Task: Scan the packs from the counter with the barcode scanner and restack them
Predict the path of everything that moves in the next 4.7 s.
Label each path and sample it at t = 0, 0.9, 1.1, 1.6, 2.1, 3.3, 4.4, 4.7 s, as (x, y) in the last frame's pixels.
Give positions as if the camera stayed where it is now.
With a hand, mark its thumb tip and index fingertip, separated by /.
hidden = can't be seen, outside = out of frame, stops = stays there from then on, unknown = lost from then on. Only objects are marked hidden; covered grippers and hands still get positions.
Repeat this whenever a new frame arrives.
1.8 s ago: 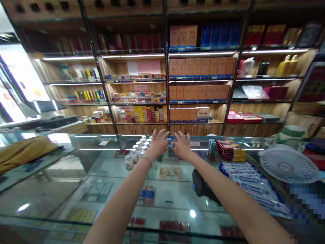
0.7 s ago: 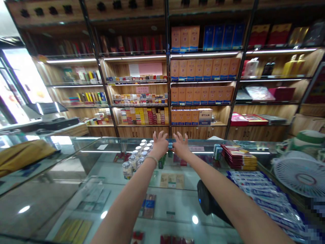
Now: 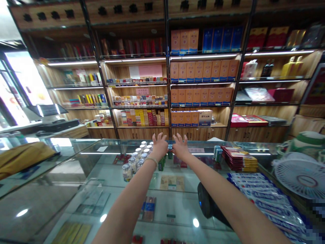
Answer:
small teal mint pack: (219, 155) (219, 155) (219, 155) (219, 155) (219, 155) (219, 151) (209, 163) (211, 165)
left hand: (167, 149)/(168, 148) (174, 150)/(175, 139) (180, 149)/(180, 139) (199, 148)/(199, 138) (216, 149)/(215, 138) (217, 150)/(217, 150) (205, 165)/(204, 162) (208, 169)/(207, 165)
right hand: (171, 150)/(173, 148) (183, 151)/(183, 139) (192, 151)/(192, 138) (219, 150)/(218, 137) (223, 153)/(223, 139) (224, 150)/(223, 149) (213, 165)/(213, 160) (215, 168)/(213, 163)

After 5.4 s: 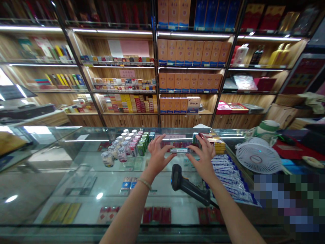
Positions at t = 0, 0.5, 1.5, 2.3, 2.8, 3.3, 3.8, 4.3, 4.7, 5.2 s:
black barcode scanner: (186, 184) (186, 184) (184, 181) (192, 180) (188, 176) (184, 173) (183, 175) (184, 181) stops
right hand: (188, 153)/(187, 149) (187, 154)/(188, 143) (185, 188)/(184, 178) (193, 192)/(192, 180) (190, 186)/(189, 175) (183, 180)/(188, 172) (179, 181)/(185, 173) (184, 155)/(188, 145) (182, 151)/(181, 144) (180, 152)/(181, 149)

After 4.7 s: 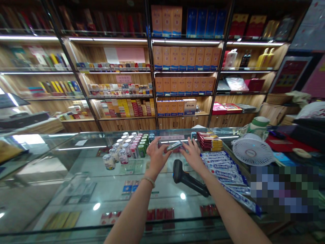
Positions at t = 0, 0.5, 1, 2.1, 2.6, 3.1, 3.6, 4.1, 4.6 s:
small teal mint pack: (174, 146) (178, 149) (177, 149) (151, 142) stops
left hand: (171, 150)/(169, 147) (176, 155)/(174, 152) (174, 152)/(173, 149) (146, 142)/(148, 143) (146, 143)/(149, 143) (146, 142)/(149, 141) (148, 140)/(151, 130) (158, 142)/(159, 132) (174, 138)/(174, 129)
right hand: (182, 150)/(180, 143) (180, 150)/(180, 147) (180, 151)/(180, 150) (152, 143)/(153, 142) (152, 144)/(154, 142) (152, 143)/(153, 141) (154, 142)/(157, 132) (165, 142)/(166, 130) (183, 139)/(185, 128)

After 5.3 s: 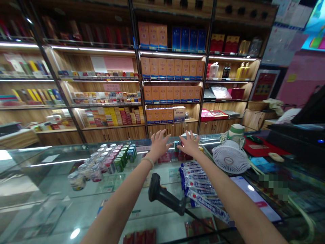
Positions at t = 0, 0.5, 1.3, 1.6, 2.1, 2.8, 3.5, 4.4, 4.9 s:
small teal mint pack: (177, 146) (177, 146) (174, 145) (169, 147) (163, 153) (156, 164) (157, 162) stops
left hand: (171, 144)/(171, 136) (173, 144)/(174, 137) (172, 146)/(172, 147) (167, 148)/(167, 148) (160, 156)/(160, 155) (153, 167)/(154, 162) (153, 168)/(152, 162) (147, 165)/(146, 161) (147, 165)/(147, 161)
right hand: (178, 146)/(180, 137) (178, 146)/(178, 139) (177, 145)/(176, 144) (172, 148)/(171, 146) (166, 154)/(164, 151) (159, 166)/(158, 162) (163, 164)/(164, 159) (162, 177)/(163, 159) (158, 203)/(165, 182)

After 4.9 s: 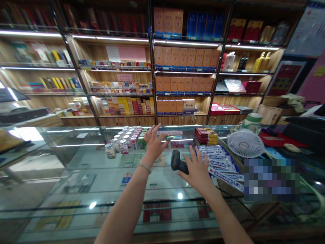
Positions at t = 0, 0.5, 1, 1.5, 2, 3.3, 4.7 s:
black barcode scanner: (182, 166) (180, 163) (186, 158) (188, 160) (186, 160) (180, 168) (182, 174)
right hand: (178, 170)/(183, 155) (180, 169)/(182, 163) (186, 167)/(185, 160) (189, 170)/(189, 163) (188, 169)/(187, 159) (176, 177)/(179, 162) (174, 133)/(174, 132)

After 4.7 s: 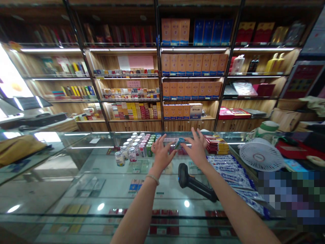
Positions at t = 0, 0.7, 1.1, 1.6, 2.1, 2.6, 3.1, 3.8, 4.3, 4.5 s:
small teal mint pack: (179, 143) (165, 143) (159, 140) (157, 146) (158, 148) (157, 148) (157, 148) hidden hidden hidden
left hand: (175, 150)/(174, 144) (161, 145)/(161, 144) (155, 143)/(156, 140) (154, 146)/(155, 144) (154, 148)/(155, 145) (154, 148)/(154, 145) (154, 147)/(155, 143) (161, 144)/(160, 135) (173, 140)/(173, 133) (184, 137)/(182, 130)
right hand: (183, 142)/(183, 141) (167, 145)/(168, 144) (161, 142)/(162, 142) (159, 146)/(160, 145) (158, 149)/(162, 146) (159, 150)/(161, 147) (159, 149)/(162, 147) (172, 146)/(173, 138) (197, 142)/(197, 134) (208, 139)/(209, 130)

